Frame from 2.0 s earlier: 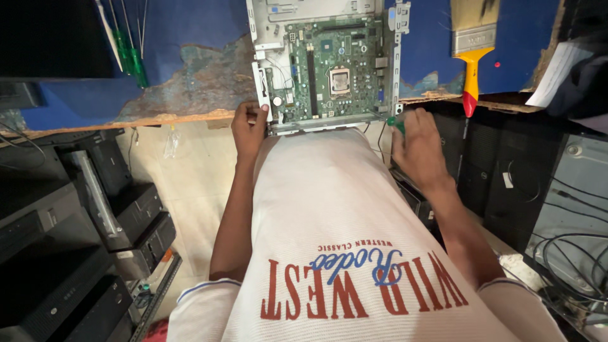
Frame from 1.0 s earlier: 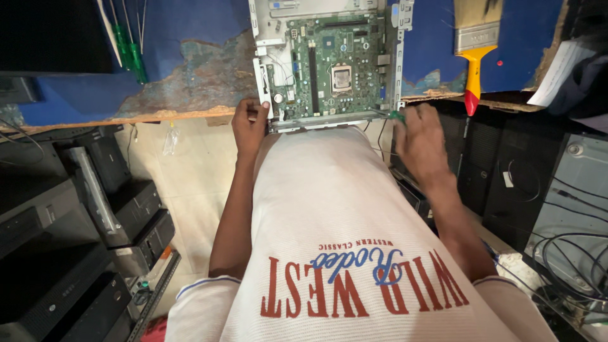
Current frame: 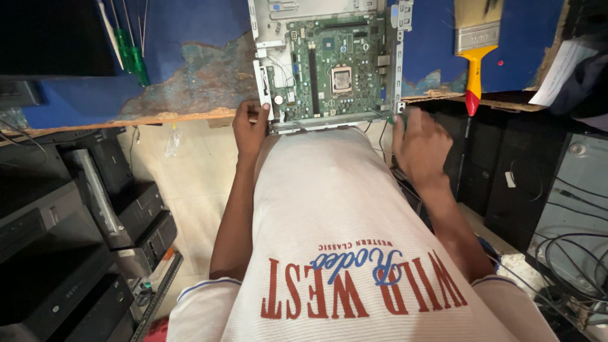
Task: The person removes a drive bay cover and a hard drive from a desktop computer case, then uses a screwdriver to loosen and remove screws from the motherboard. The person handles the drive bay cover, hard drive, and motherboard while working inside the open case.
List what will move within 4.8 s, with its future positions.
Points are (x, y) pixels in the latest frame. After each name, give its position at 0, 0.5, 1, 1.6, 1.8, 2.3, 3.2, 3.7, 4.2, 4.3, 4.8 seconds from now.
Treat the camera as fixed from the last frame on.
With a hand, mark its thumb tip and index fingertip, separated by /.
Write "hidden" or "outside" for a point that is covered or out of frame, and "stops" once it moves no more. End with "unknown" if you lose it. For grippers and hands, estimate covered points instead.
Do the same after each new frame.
left hand: (267, 105)/(261, 107) (286, 99)/(282, 95) (308, 59)/(313, 50) (310, 57)/(314, 49) (309, 59)/(315, 47) (312, 56)/(315, 45) (312, 57)/(315, 47) (311, 57)/(315, 48) (311, 57)/(315, 48) (311, 58)/(315, 49) (316, 72)/(327, 53)

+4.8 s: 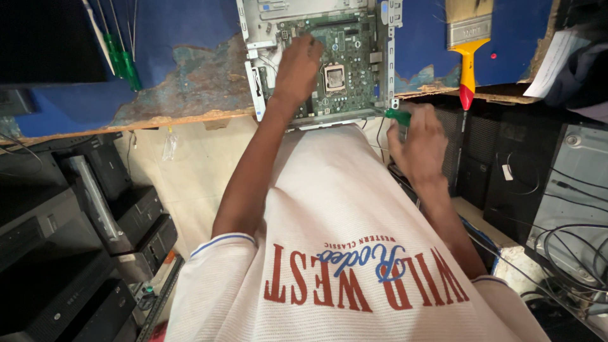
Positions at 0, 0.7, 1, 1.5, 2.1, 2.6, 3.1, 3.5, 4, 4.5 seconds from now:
green-handled screwdriver: (394, 114) (394, 108) (398, 102) (393, 89) (404, 86) (402, 77) (394, 15) (393, 7) (391, 8) (383, 11)
left hand: (308, 71)/(317, 51) (350, 98)/(356, 90) (318, 87)/(329, 78) (175, 23)/(173, 13) outside (236, 69)/(224, 53) (262, 92)/(240, 55) stops
right hand: (395, 123)/(405, 111) (397, 118)/(412, 107) (405, 110)/(422, 97) (399, 98)/(416, 83) (411, 94)/(429, 85) (409, 82)/(425, 72) (398, 19)/(411, 4) (391, 10)/outside (386, 11)/outside outside

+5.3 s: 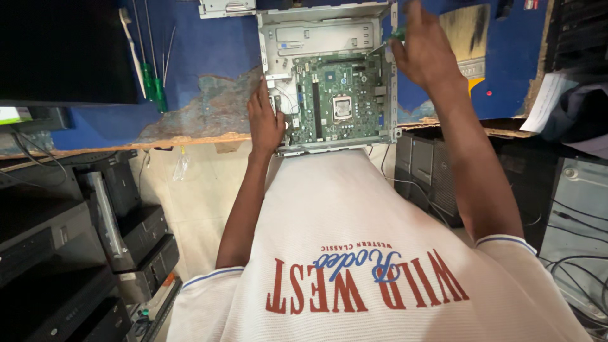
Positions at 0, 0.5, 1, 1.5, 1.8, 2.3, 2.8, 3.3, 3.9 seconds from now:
right hand: (395, 39)/(408, 14) (398, 39)/(411, 6) (398, 32)/(409, 14) (400, 31)/(413, 22) (391, 30)/(415, 21) (395, 30)/(415, 24) (397, 29)/(411, 20) (397, 31)/(414, 26) (401, 38)/(409, 23)

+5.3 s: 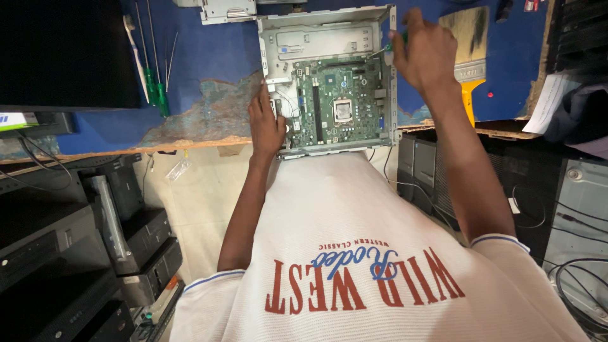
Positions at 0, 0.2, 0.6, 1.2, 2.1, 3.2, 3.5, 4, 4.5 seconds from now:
green-handled screwdriver: (390, 46) (396, 39) (396, 44) (397, 41) (394, 42) (397, 42) (395, 44) (395, 45) (367, 74)
left hand: (278, 118)/(262, 82) (278, 118)/(262, 82) (277, 118)/(262, 82) (278, 118)/(263, 82) (278, 118)/(263, 82) (278, 118)/(263, 82) (279, 115)/(263, 82) (282, 111)/(273, 92) (322, 94)/(312, 65)
right hand: (394, 39)/(408, 23) (395, 41)/(406, 11) (398, 41)/(408, 15) (395, 43)/(406, 22) (390, 45)/(407, 24) (392, 42)/(408, 32) (399, 46)/(407, 27) (401, 50)/(410, 37) (378, 79)/(385, 63)

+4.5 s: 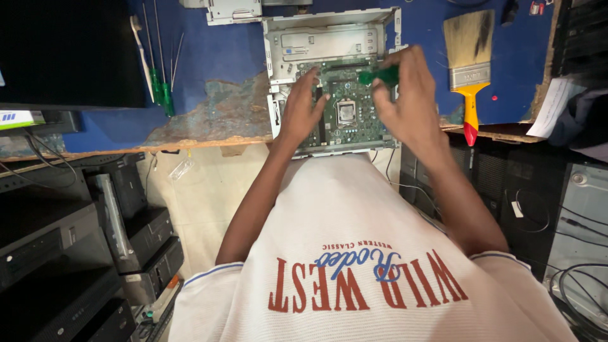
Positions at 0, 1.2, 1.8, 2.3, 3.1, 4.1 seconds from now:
green-handled screwdriver: (371, 77) (403, 89) (385, 101) (374, 101) (328, 119) (306, 100)
left hand: (325, 96)/(316, 67) outside (320, 138)/(318, 114) (419, 240)/(454, 207) (277, 124)/(261, 108) (286, 130)/(267, 108)
right hand: (382, 81)/(389, 66) (415, 96)/(427, 85) (396, 103)/(407, 92) (387, 107)/(396, 96) (336, 122)/(340, 111) (311, 104)/(313, 91)

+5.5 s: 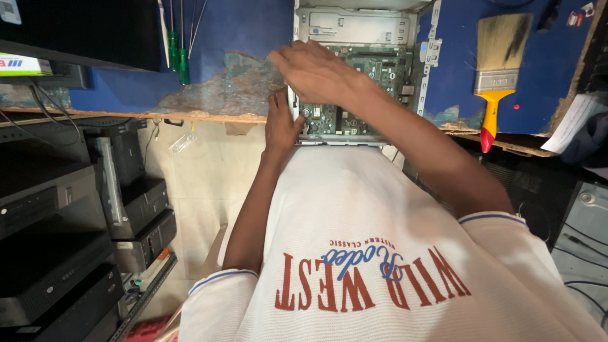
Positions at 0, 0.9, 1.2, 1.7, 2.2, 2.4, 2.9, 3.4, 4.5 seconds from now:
right hand: (299, 78)/(288, 65) (284, 83)/(297, 68) (293, 85)/(289, 63) (299, 81)/(301, 62) (300, 78)/(301, 54) (298, 78)/(306, 55) (294, 77)/(303, 51) (297, 79)/(300, 53) (302, 69)/(302, 45)

